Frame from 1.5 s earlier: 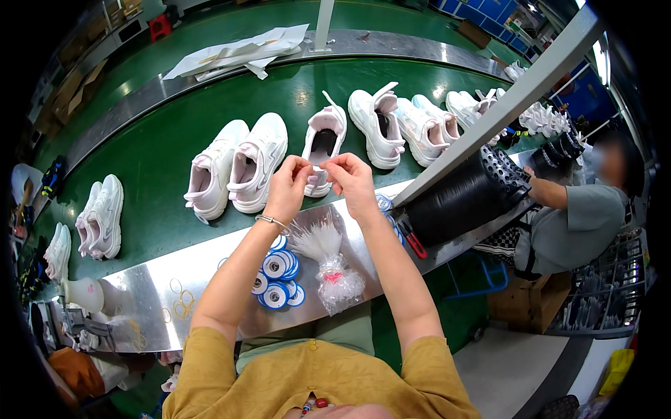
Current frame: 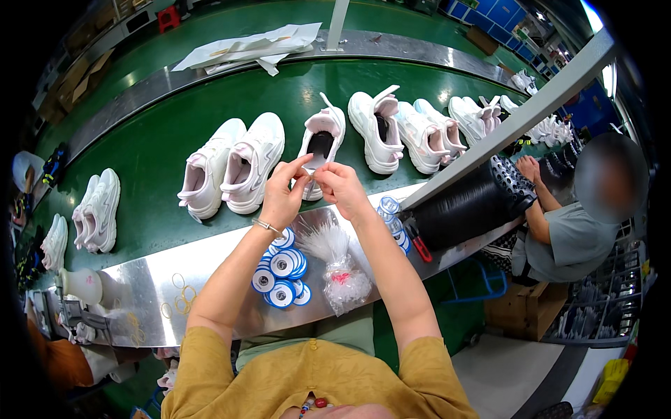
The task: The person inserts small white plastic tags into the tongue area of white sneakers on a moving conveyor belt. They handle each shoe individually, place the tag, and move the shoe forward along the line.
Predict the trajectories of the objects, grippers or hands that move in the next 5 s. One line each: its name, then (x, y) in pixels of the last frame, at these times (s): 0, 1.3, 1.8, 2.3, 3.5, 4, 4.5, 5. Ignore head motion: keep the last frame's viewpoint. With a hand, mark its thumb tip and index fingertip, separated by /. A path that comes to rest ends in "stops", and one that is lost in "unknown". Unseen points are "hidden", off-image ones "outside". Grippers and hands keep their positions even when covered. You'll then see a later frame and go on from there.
white and pink strap sneaker: (322, 145) (322, 154) (340, 153) (335, 153) (326, 153) (299, 149) (307, 143) (307, 143)
white and pink strap sneaker: (375, 131) (375, 131) (375, 131) (375, 131) (375, 131) (362, 137) (358, 144) (362, 146)
round blue and white hang tag: (311, 185) (304, 201) stops
left hand: (306, 179)/(310, 156) (301, 162)/(293, 151) (331, 169)/(317, 153) (330, 175)/(319, 153) (327, 186)/(327, 158) (283, 154)/(279, 141) (344, 152)/(336, 132) (344, 149)/(344, 134)
right hand: (317, 172)/(317, 176) (332, 148)/(326, 144) (363, 165)/(357, 158) (350, 182)/(352, 178) (345, 178)/(335, 161) (355, 165)/(356, 161) (373, 146)/(371, 129) (359, 133)/(352, 124)

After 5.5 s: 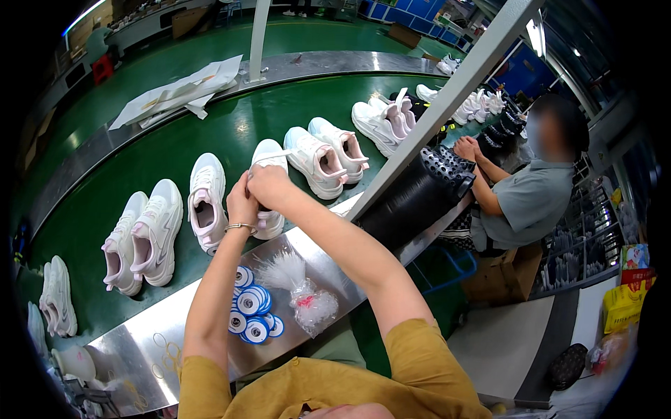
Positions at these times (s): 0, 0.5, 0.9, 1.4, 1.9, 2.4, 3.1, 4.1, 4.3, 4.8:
white and pink strap sneaker: (268, 189) (268, 189) (263, 185) (255, 182) (246, 183) (248, 190) stops
round blue and white hang tag: hidden hidden hidden hidden hidden hidden hidden (286, 288) (278, 285) (287, 271)
thin clear plastic loop fastener: hidden hidden hidden hidden hidden hidden (312, 243) (338, 249) (333, 252) (306, 274)
left hand: (255, 188)/(248, 171) (267, 188)/(271, 181) (257, 204)/(261, 195) (235, 217)/(240, 202) (232, 215)/(237, 200) (227, 240)/(223, 228) (342, 292)/(335, 272) (288, 297)/(274, 279) (283, 290)/(274, 273) (291, 269)/(287, 267)
right hand: (259, 190)/(259, 182) (302, 175)/(300, 170) (278, 152)/(277, 154) (274, 199)/(274, 196) (261, 207)/(264, 206) (324, 237)/(324, 238) (317, 238)/(320, 236) (340, 245)/(340, 247) (336, 250)/(337, 252) (312, 272)/(313, 273)

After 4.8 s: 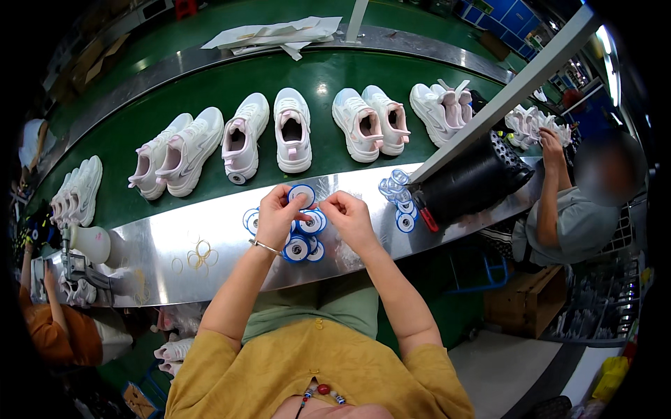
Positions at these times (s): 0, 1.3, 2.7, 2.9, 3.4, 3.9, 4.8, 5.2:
round blue and white hang tag: (301, 196) (351, 188) (382, 147) (389, 140) (386, 143) (381, 136) hidden hidden
thin clear plastic loop fastener: (318, 205) (355, 183) (375, 139) (386, 128) (389, 134) (378, 130) stops
left hand: (305, 195)/(303, 193) (350, 181)/(350, 179) (361, 135)/(361, 137) (382, 128)/(381, 131) (383, 134)/(381, 136) (369, 134)/(373, 126) (371, 137)/(383, 118) (371, 136)/(379, 117)
right hand: (323, 205)/(325, 208) (358, 186)/(359, 184) (395, 141)/(391, 137) (394, 132)/(391, 128) (396, 134)/(393, 133) (383, 130)/(382, 132) stops

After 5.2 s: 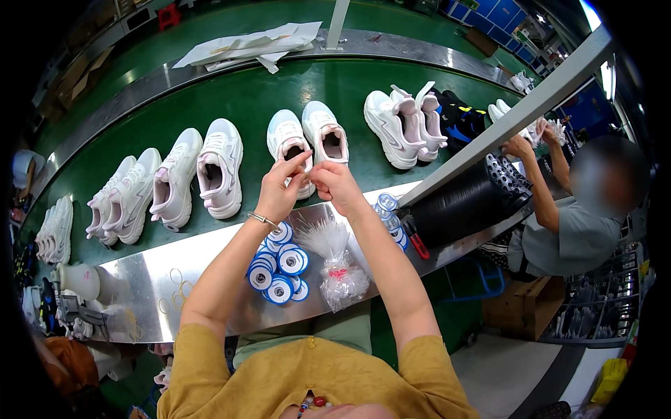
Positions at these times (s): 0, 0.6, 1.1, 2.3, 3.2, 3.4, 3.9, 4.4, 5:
round blue and white hang tag: hidden hidden (311, 259) (321, 244) (334, 220) (349, 219) (355, 222) (419, 224) hidden
thin clear plastic loop fastener: hidden hidden (391, 194) (376, 214) (356, 228) (361, 225) (364, 220) (416, 209) (460, 200)
left hand: (301, 178)/(308, 153) (300, 221)/(299, 203) (367, 278)/(366, 257) (325, 250)/(319, 231) (334, 224)/(328, 220) (349, 224)/(343, 220) (355, 228)/(352, 226) (416, 218)/(414, 212) (452, 185)/(451, 182)
right hand: (314, 173)/(311, 176) (362, 212)/(363, 216) (405, 186)/(399, 185) (379, 215)/(378, 217) (364, 230)/(364, 231) (364, 228)/(365, 230) (369, 223)/(370, 224) (429, 222)/(429, 220) (462, 211)/(460, 211)

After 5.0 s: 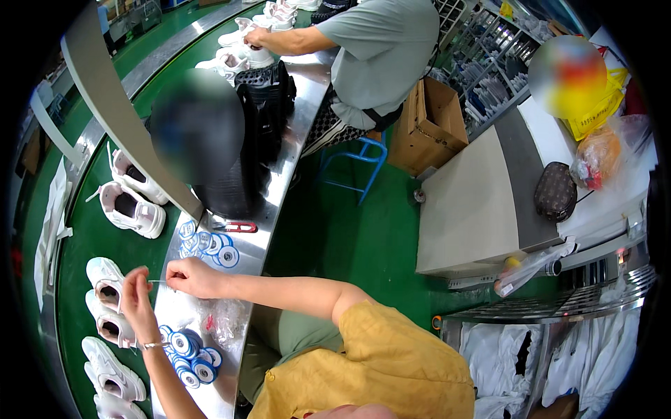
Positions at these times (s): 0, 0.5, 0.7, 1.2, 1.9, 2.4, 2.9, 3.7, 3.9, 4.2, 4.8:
white and pink strap sneaker: (132, 211) (127, 211) (126, 217) (105, 253) (107, 231) (132, 227) (109, 249) (99, 253) (110, 246) (115, 239) (112, 253)
thin clear plastic loop fastener: (157, 282) (148, 262) (132, 268) hidden hidden hidden hidden hidden hidden hidden hidden
left hand: (142, 277)/(142, 270) (136, 226)/(122, 214) (128, 227)/(118, 229) (96, 300)/(91, 296) (123, 272)/(124, 273) (153, 254)/(152, 253) (106, 283)/(109, 283) (93, 294)/(95, 293) (104, 276)/(106, 276) (117, 271)/(121, 271) (101, 286)/(104, 280)
right hand: (171, 285)/(173, 283) (158, 264)/(160, 264) (142, 270)/(145, 270) (97, 292)/(98, 290) (141, 261)/(139, 259) (172, 248)/(169, 245) (113, 272)/(112, 270) (95, 284)/(96, 282) (111, 256)/(113, 254) (124, 263)/(126, 261) (117, 277)/(116, 270)

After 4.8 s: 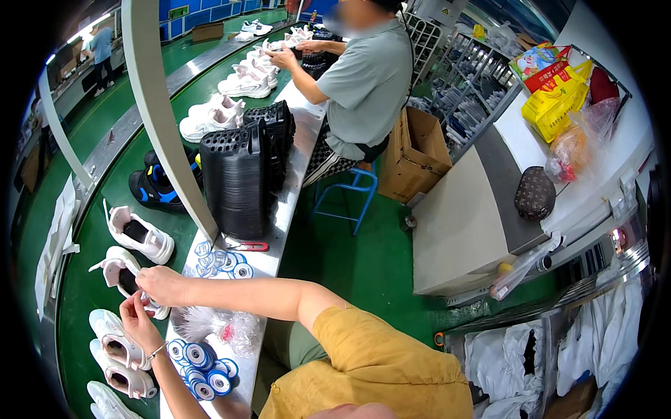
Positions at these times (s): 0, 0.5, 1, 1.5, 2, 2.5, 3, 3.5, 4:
white and pink strap sneaker: (130, 280) (131, 286) (121, 294) (110, 310) (110, 310) (110, 310) hidden hidden hidden
left hand: (135, 297)/(137, 293) (134, 310)/(131, 301) (128, 319)/(123, 310) (81, 379)/(75, 372) unknown
right hand: (149, 291)/(148, 286) (140, 302)/(138, 299) (130, 310)/(128, 307) (78, 373)/(76, 370) unknown

